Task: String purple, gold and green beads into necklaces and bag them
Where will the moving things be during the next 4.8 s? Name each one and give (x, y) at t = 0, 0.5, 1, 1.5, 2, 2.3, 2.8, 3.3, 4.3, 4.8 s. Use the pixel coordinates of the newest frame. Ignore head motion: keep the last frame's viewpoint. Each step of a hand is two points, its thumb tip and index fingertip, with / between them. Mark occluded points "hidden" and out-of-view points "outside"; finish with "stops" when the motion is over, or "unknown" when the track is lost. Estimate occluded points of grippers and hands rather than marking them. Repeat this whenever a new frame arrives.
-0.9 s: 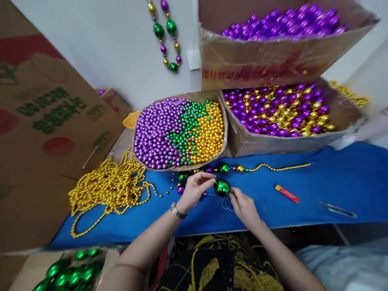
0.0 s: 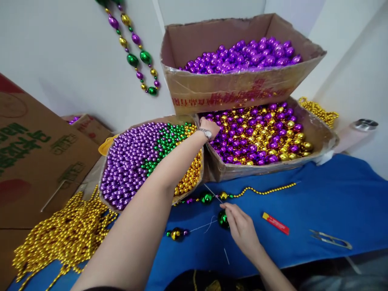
long beading needle: (213, 194) (209, 191) (207, 196) (209, 196) (204, 192) (202, 195) (200, 194) (203, 194) (211, 190) (227, 191)
purple oval bead: hidden (191, 165) (187, 172) (193, 183) (208, 196) (208, 202) (208, 203) (210, 203) (219, 201) (232, 198)
small green bead: hidden hidden hidden hidden hidden hidden (183, 181) (183, 181) (195, 178) (224, 183)
left hand: (210, 137)/(214, 133) (186, 159)/(194, 168) (180, 166)/(190, 174) (186, 179)/(192, 181) (183, 186)/(187, 180) (177, 182)/(177, 183) (181, 180)/(186, 175) (181, 181)/(186, 176) (194, 175)/(199, 175) (218, 169)/(223, 171)
right hand: (228, 211)/(220, 206) (220, 210)/(214, 203) (217, 214)/(209, 205) (216, 214)/(211, 206) (215, 213)/(210, 206) (213, 215)/(208, 208) (214, 215)/(210, 211) (216, 214)/(213, 210) (226, 213)/(221, 207) (240, 210)/(234, 207)

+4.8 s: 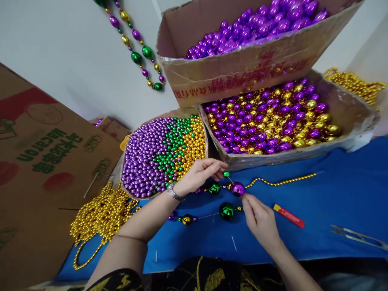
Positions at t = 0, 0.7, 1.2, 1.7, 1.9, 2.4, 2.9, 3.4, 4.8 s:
long beading needle: (232, 182) (226, 175) (212, 177) (210, 181) (210, 182) (212, 186) (211, 191) (209, 190) (215, 191)
purple oval bead: (238, 189) (236, 188) (221, 188) (217, 192) (217, 193) (216, 194) (211, 198) (211, 197) (220, 198)
small green bead: (226, 174) (230, 179) (215, 179) (212, 183) (211, 184) (211, 186) (210, 190) (208, 190) (214, 191)
gold oval bead: hidden hidden (194, 160) (191, 167) (192, 168) (193, 178) (205, 182) (203, 183) (206, 186)
left hand: (219, 159)/(226, 161) (223, 125)/(225, 121) (190, 158)/(198, 156) (187, 165)/(195, 163) (187, 165)/(195, 164) (196, 180)/(196, 171) (183, 173)/(188, 164) (177, 161)/(182, 162) (190, 184)/(194, 176)
right hand: (245, 201)/(239, 197) (244, 199)/(237, 194) (228, 200)/(224, 196) (226, 204)/(221, 198) (225, 204)/(221, 199) (225, 204)/(222, 198) (216, 206)/(216, 204) (216, 206)/(215, 204) (229, 208)/(226, 203)

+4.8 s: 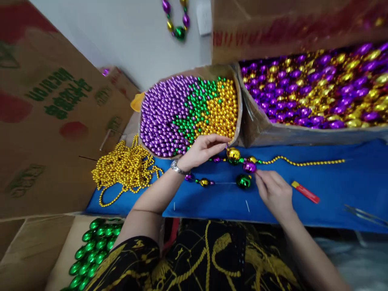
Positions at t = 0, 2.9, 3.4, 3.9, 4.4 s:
long beading needle: (242, 161) (244, 167) (224, 184) (225, 181) (232, 185)
purple oval bead: (250, 167) (202, 184) stops
small green bead: (242, 161) (209, 184) stops
gold oval bead: (233, 155) (216, 184) stops
small purple bead: (227, 146) (228, 181) stops
large green bead: hidden (91, 195) (201, 163) (198, 169) (215, 179)
left hand: (228, 148)/(231, 142) (83, 194)/(86, 186) (188, 152)/(206, 154) (189, 156)/(209, 158) (215, 182)/(222, 168)
right hand: (256, 178)/(253, 173) (248, 191)/(241, 183) (241, 204)/(232, 197) (244, 201)/(235, 193) (243, 196)/(236, 189)

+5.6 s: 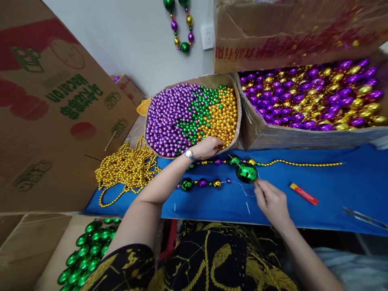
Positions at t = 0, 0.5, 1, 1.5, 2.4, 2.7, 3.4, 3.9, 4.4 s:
long beading needle: (240, 165) (240, 162) (240, 162) (241, 166) (263, 160) (263, 152) (254, 146) (252, 151) (239, 163)
large green bead: (247, 172) (247, 171) (247, 170) (247, 172) (243, 180) stops
small gold bead: hidden hidden (225, 147) (226, 151) hidden hidden hidden (251, 179) (251, 179)
purple oval bead: hidden hidden hidden hidden hidden hidden (280, 93) (232, 130) (227, 142)
left hand: (221, 148)/(226, 148) (221, 150)/(225, 150) (225, 144)/(227, 144) (227, 146)/(230, 148) (297, 118)/(297, 126) (262, 120)/(266, 122) (279, 96)/(283, 90) (230, 127)/(233, 125) (224, 138)/(224, 139)
right hand: (255, 186)/(251, 184) (255, 185)/(251, 183) (256, 185)/(250, 181) (257, 187)/(251, 182) (272, 172)/(264, 168) (272, 171)/(265, 166) (261, 166)/(255, 161) (258, 171)/(253, 165) (251, 180)/(246, 174)

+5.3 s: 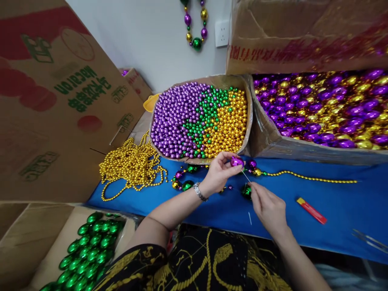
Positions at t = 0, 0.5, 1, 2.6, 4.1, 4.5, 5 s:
long beading needle: (246, 176) (245, 167) (244, 167) (282, 167) (249, 169) (250, 170) (251, 175)
purple oval bead: (237, 162) (252, 178) (252, 178) (291, 184) (258, 180) (257, 180) (254, 181)
small green bead: hidden hidden (227, 146) (285, 173) (250, 170) (249, 169) (251, 174)
gold oval bead: hidden hidden hidden hidden (237, 150) (244, 158) (248, 166)
left hand: (244, 169)/(237, 160) (200, 135)/(203, 137) (226, 144)/(228, 140) unknown
right hand: (251, 190)/(248, 184) (257, 190)/(253, 185) (257, 192)/(252, 186) (295, 195)/(290, 191) (264, 192)/(261, 186) (262, 191)/(259, 185) (254, 191)/(253, 189)

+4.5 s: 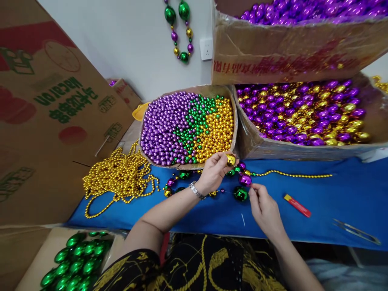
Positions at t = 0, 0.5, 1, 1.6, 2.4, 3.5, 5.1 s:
long beading needle: (239, 171) (240, 176) (247, 177) (240, 177) (248, 176) (322, 170) (312, 189)
partly strung bead necklace: (198, 172) (198, 172) (198, 172) (198, 172) (198, 172) (214, 172) (213, 176)
large green bead: (182, 195) (182, 195) (182, 195) (182, 195) hidden (182, 195) (173, 204)
small gold bead: (191, 194) (191, 194) (191, 194) (191, 194) hidden (191, 193) (182, 204)
purple oval bead: (199, 194) (199, 194) (199, 194) (199, 194) (199, 194) (198, 194) (186, 197)
small green bead: (206, 194) (206, 194) (206, 194) (206, 194) (206, 194) (206, 194) (191, 193)
gold oval bead: (214, 193) (214, 193) (214, 193) (214, 193) (214, 193) (213, 194) (196, 194)
small purple bead: (222, 191) (222, 191) (222, 191) (222, 191) (222, 191) (223, 193) (202, 196)
large green bead: (241, 194) (241, 194) (241, 194) (241, 194) (241, 194) (235, 192) (211, 197)
purple oval bead: (246, 180) (243, 182) (249, 184) (246, 187) (255, 184) hidden (230, 200)
small green bead: (238, 171) (240, 175) (247, 177) (240, 178) (248, 176) hidden (238, 201)
gold oval bead: (231, 160) (235, 167) (245, 169) (232, 171) (240, 168) (270, 202) (246, 202)
small purple bead: hidden hidden hidden (223, 157) (239, 165) (278, 204) (254, 205)
left hand: (228, 155)/(231, 155) (236, 166)/(237, 161) (195, 140)/(199, 141) (221, 154)/(224, 150) (239, 165)/(236, 158) (255, 202)/(258, 193) (69, 199)/(69, 198)
right hand: (250, 190)/(248, 185) (244, 191)/(243, 189) (249, 193)/(249, 192) (252, 197)/(250, 195) (261, 195)/(261, 189) (297, 191)/(289, 189) (304, 197)/(295, 192)

